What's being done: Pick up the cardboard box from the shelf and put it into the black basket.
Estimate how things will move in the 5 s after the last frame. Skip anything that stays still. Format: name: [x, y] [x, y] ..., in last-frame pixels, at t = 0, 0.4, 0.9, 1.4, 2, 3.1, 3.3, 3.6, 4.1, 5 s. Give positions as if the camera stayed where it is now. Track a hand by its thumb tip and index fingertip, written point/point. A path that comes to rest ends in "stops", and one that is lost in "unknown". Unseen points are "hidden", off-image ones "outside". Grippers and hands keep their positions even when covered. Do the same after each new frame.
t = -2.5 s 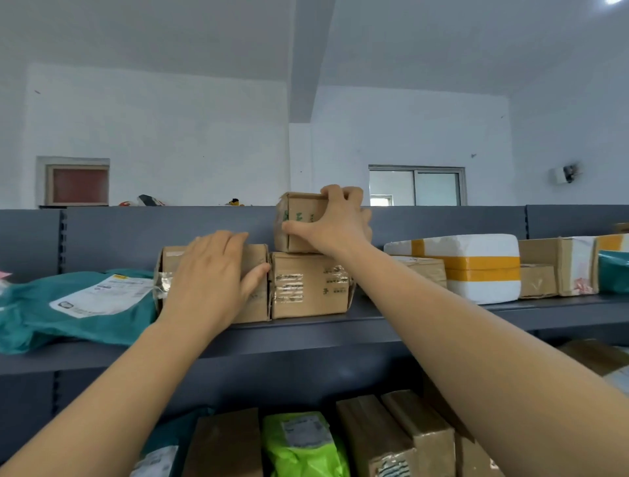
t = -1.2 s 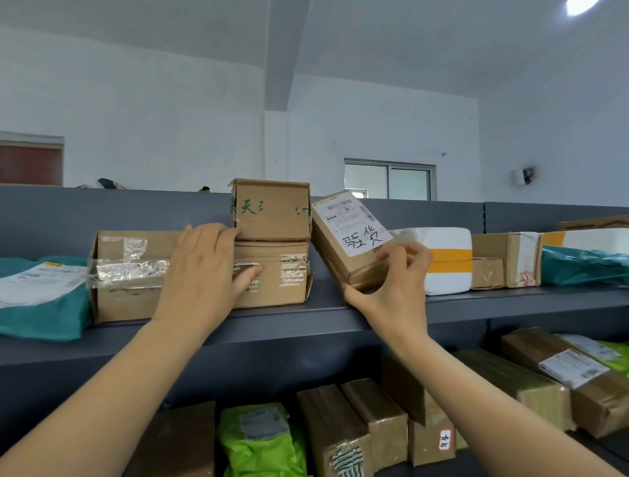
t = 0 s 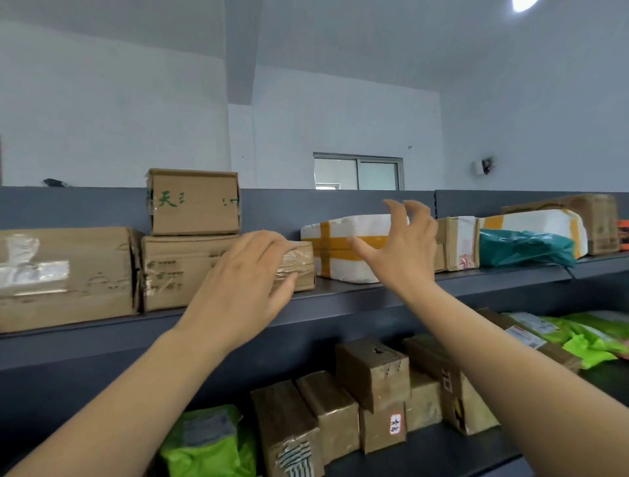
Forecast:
flat tape-wrapped cardboard box: [293, 266] [288, 266] [286, 262] [265, 269] stops
white foam box with yellow tape: [352, 248] [379, 248] [402, 210] [380, 230] [365, 250] [345, 252] stops
small cardboard box with clear tape: [438, 257] [438, 257] [438, 257] [438, 257] [438, 257] [404, 260] [409, 246] [415, 234] [407, 261] [436, 255]
left hand: [293, 276]/[291, 248] [316, 266]/[295, 241] [318, 275]/[294, 241] [351, 250]/[313, 221] [361, 234]/[340, 203] [353, 241]/[333, 211] [354, 240]/[333, 211] [354, 240]/[334, 210] [354, 241]/[334, 212] [432, 256]/[414, 238]
right hand: [352, 233]/[386, 197] [347, 241]/[372, 215] [367, 258]/[410, 217] [354, 243]/[385, 209] [376, 234]/[378, 199] [392, 261]/[409, 244] [394, 265]/[419, 230] [399, 269]/[437, 222] [391, 262]/[411, 237] [437, 234]/[444, 211]

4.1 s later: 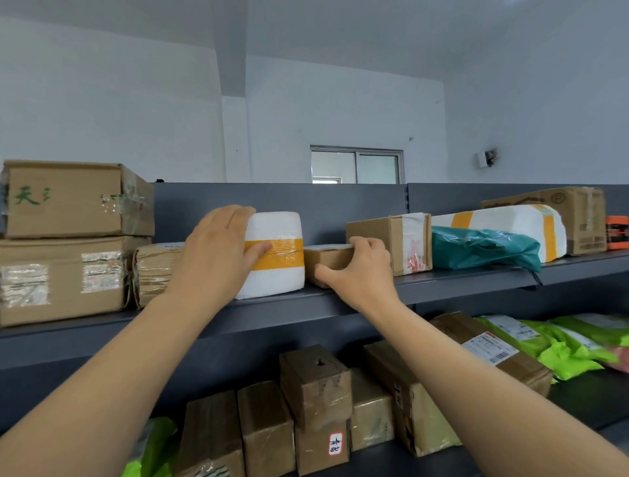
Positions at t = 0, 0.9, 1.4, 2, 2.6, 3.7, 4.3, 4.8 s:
small cardboard box with clear tape: [332, 265] [362, 258] [375, 259] [369, 262] [369, 262] [369, 262] [369, 262] hidden
cardboard box with white tape and blue-edged sticker: [397, 243] [412, 246] [419, 211] [418, 229] [400, 251] [426, 196] outside outside
left hand: [267, 241]/[248, 206] [370, 258]/[354, 236] [367, 256]/[348, 243] [346, 248]/[342, 243] [371, 243]/[346, 240] [371, 241]/[353, 227] outside/[557, 208] outside
right hand: [317, 264]/[348, 235] [382, 232]/[396, 205] [397, 257]/[421, 217] [406, 274]/[386, 219] [382, 243]/[400, 208] [398, 250]/[450, 203] outside outside

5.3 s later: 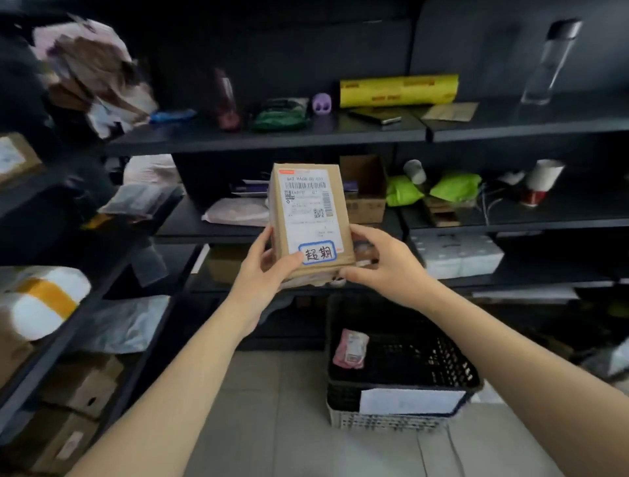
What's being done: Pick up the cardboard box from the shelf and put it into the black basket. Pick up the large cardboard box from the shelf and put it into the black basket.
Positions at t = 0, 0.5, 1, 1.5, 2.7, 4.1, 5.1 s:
cardboard box with white tape and blue-edged sticker: [312, 222] [355, 249] [375, 296] [388, 344] [367, 304] hidden hidden
left hand: [306, 255]/[281, 220] [355, 273]/[334, 248] [358, 294]/[352, 291] [331, 322]/[328, 309] [319, 278]/[316, 263] unknown
right hand: [339, 270]/[338, 222] [347, 277]/[371, 253] [366, 309]/[399, 296] [376, 354]/[406, 345] [366, 283]/[379, 258] unknown

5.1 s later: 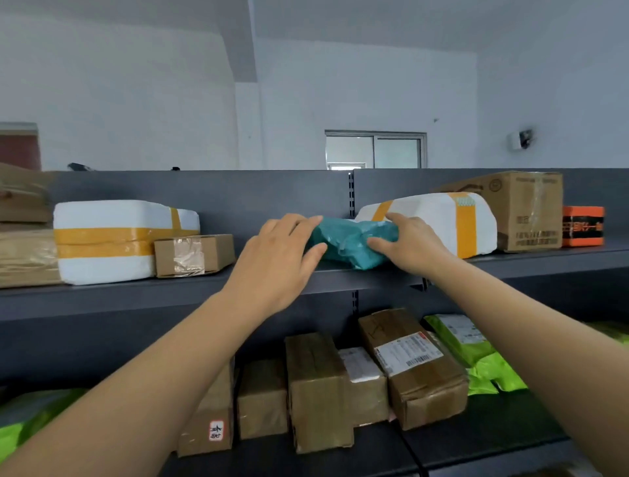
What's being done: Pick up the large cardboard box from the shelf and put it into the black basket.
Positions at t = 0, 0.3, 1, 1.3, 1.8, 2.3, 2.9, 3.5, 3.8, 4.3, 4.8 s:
teal plastic mailer bag: [352, 242] [337, 240] [308, 225] [294, 246] [313, 246] [292, 243] [257, 245] stops
rounded white parcel with yellow tape: [437, 223] [437, 223] [437, 223] [437, 223] [420, 226] [410, 228] [392, 231] [395, 205] [393, 199] [379, 232] [373, 230]
left hand: [324, 241]/[320, 210] [340, 235]/[332, 214] [306, 245]/[295, 235] [301, 219]/[290, 214] [341, 232]/[331, 210] [328, 249]/[308, 237] [383, 208]/[363, 183] [389, 242]/[377, 196] [381, 240]/[364, 191] [367, 232]/[350, 185] [373, 237]/[347, 187]
right hand: [366, 236]/[386, 212] [359, 255]/[359, 231] [311, 267]/[304, 249] [304, 250]/[296, 231] [409, 207]/[425, 181] [418, 197]/[433, 191] [416, 187]/[426, 189] [432, 213]/[462, 184] [421, 210]/[459, 174] [402, 225]/[416, 195] [414, 228]/[434, 192]

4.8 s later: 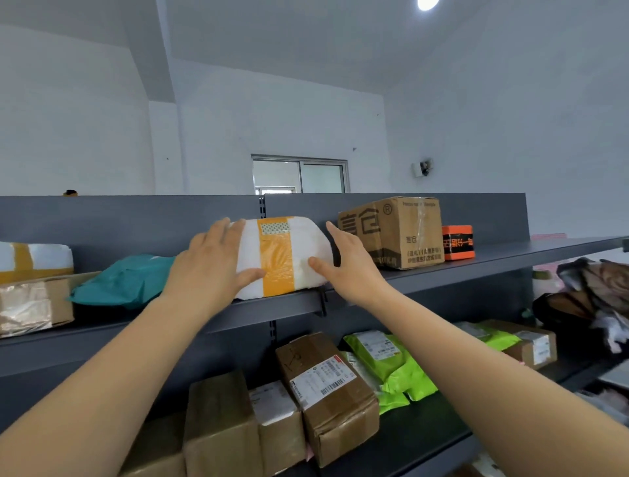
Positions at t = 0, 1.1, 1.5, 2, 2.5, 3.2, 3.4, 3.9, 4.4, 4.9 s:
rounded white parcel with yellow tape: [275, 257] [260, 258] stops
large printed cardboard box with blue seal: [395, 232] [436, 229] [421, 230] [414, 231] [423, 209] [428, 201] [416, 204] [412, 217] [444, 199] outside
left hand: [267, 265]/[240, 214] [416, 224]/[388, 189] [398, 235]/[368, 203] [393, 218]/[370, 196] [384, 208]/[364, 199] [406, 202]/[361, 219] [402, 205]/[344, 217] [377, 216]/[377, 227] [427, 227]/[383, 196] outside/[562, 271]
right hand: [309, 254]/[328, 217] [420, 219]/[434, 188] [416, 225]/[434, 186] [410, 222]/[414, 196] [430, 214]/[437, 205] [430, 230]/[412, 201] [427, 228]/[439, 183] [428, 240]/[422, 225] [459, 240]/[450, 225] outside

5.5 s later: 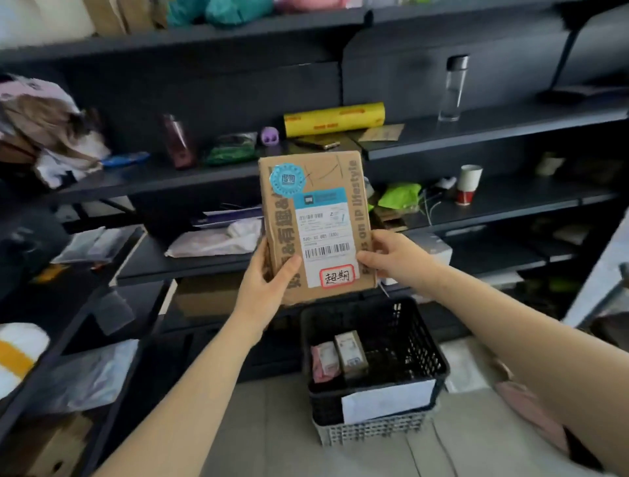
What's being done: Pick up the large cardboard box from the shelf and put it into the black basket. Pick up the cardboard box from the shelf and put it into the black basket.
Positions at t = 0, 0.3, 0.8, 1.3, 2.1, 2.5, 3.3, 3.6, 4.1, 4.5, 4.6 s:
large printed cardboard box with blue seal: [317, 226] [381, 257] [387, 301] [386, 338] [381, 324] [381, 324] hidden hidden hidden hidden hidden
left hand: [305, 256]/[282, 231] [366, 276]/[358, 271] [370, 317]/[371, 317] [378, 362]/[372, 350] [350, 316]/[350, 310] [254, 251]/[250, 244] outside outside unknown
right hand: [357, 253]/[349, 241] [408, 272]/[400, 265] [404, 307]/[401, 308] [402, 345]/[401, 345] [386, 315]/[389, 310] [287, 239]/[287, 229] outside outside outside outside outside

